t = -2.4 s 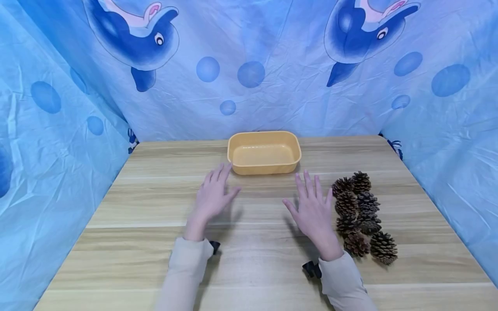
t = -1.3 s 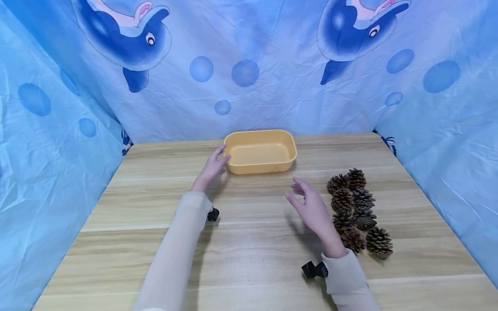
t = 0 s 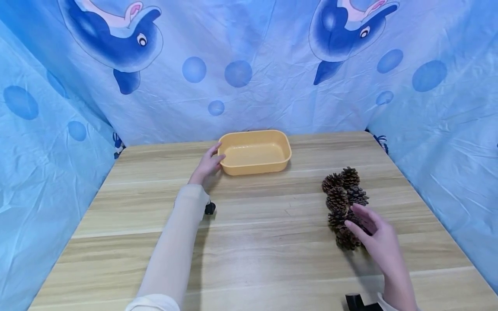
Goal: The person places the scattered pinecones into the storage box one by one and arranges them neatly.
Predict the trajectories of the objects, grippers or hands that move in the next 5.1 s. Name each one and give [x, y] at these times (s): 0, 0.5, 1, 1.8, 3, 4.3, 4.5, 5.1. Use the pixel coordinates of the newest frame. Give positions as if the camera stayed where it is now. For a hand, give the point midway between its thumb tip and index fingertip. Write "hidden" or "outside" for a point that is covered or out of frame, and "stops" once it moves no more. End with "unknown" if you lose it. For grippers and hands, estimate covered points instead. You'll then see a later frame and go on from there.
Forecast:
yellow plastic storage box: [254, 153] [254, 153] [254, 152] [254, 155] [251, 166] [259, 196] [259, 201] [264, 214]
brown pinecone: [348, 238] [348, 238] [348, 238] [350, 237] [344, 230] [322, 218] [317, 217] [295, 211]
left hand: [217, 148] [217, 148] [217, 147] [215, 151] [212, 162] [214, 194] [214, 199] [217, 214]
right hand: [347, 214] [346, 236] [344, 237] [349, 238] [347, 230] [322, 218] [317, 216] [293, 212]

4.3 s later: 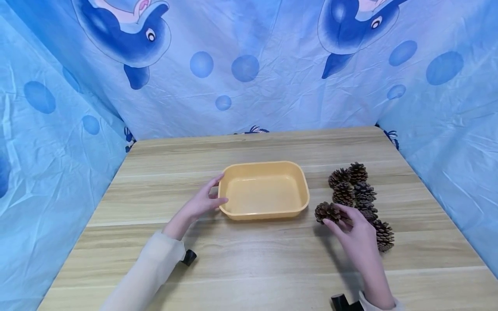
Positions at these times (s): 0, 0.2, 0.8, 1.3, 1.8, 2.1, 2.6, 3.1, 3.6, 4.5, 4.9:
yellow plastic storage box: [264, 190] [264, 196] [270, 208] [274, 214] [275, 215] [274, 215] [275, 216] [276, 216] stops
brown pinecone: [328, 213] [322, 212] [300, 205] [282, 205] [271, 205] [268, 205] [264, 202] [254, 200] [251, 205] [245, 209] [245, 208]
left hand: [220, 188] [221, 193] [223, 207] [227, 215] [228, 215] [228, 215] [227, 215] [229, 216] stops
right hand: [327, 213] [322, 211] [298, 207] [279, 206] [268, 206] [265, 205] [260, 202] [250, 200] [247, 205] stops

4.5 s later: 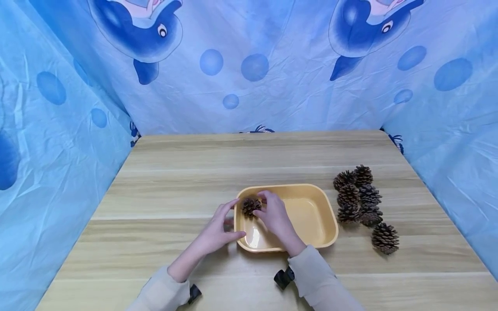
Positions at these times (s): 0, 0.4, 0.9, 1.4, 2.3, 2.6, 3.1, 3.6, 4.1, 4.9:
brown pinecone: [385, 238] [385, 238] [385, 238] [385, 238] [385, 238] [385, 238] [385, 238] [386, 239] [386, 239] [375, 221]
right hand: [251, 205] [251, 204] [263, 200] [269, 206] [325, 205] [356, 205] [384, 213] [390, 230] [387, 233] [379, 216]

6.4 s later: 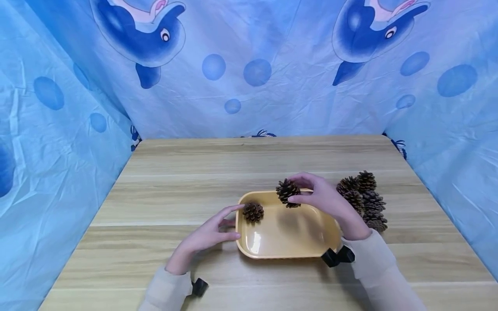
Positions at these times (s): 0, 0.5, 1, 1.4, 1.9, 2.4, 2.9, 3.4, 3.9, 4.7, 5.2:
brown pinecone: [289, 193] [282, 193] [278, 199] [277, 203] [277, 209] stops
right hand: [285, 189] [276, 191] [271, 198] [269, 204] [266, 205] [272, 201] [288, 197] [304, 202] [333, 207] [384, 217] [383, 216]

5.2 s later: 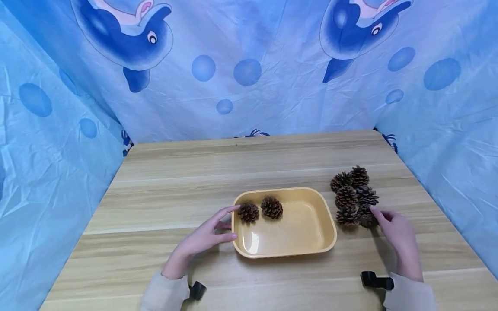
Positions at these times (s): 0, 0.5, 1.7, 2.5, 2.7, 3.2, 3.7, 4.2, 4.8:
brown pinecone: [368, 217] [369, 218] [362, 198] [323, 200] [314, 200] [301, 202] [292, 206] [288, 206] [287, 207]
right hand: [377, 211] [372, 215] [365, 201] [325, 201] [316, 201] [302, 204] [292, 208] stops

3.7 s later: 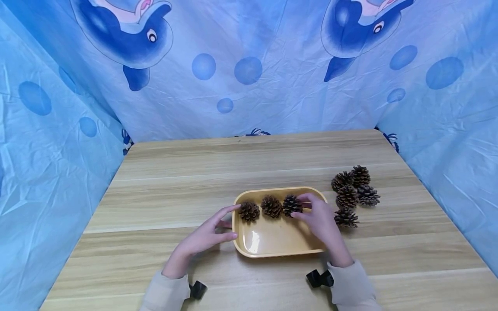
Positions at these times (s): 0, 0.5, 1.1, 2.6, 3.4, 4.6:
right hand: [292, 207] [290, 207] [291, 206] [327, 200] [348, 209] [349, 214]

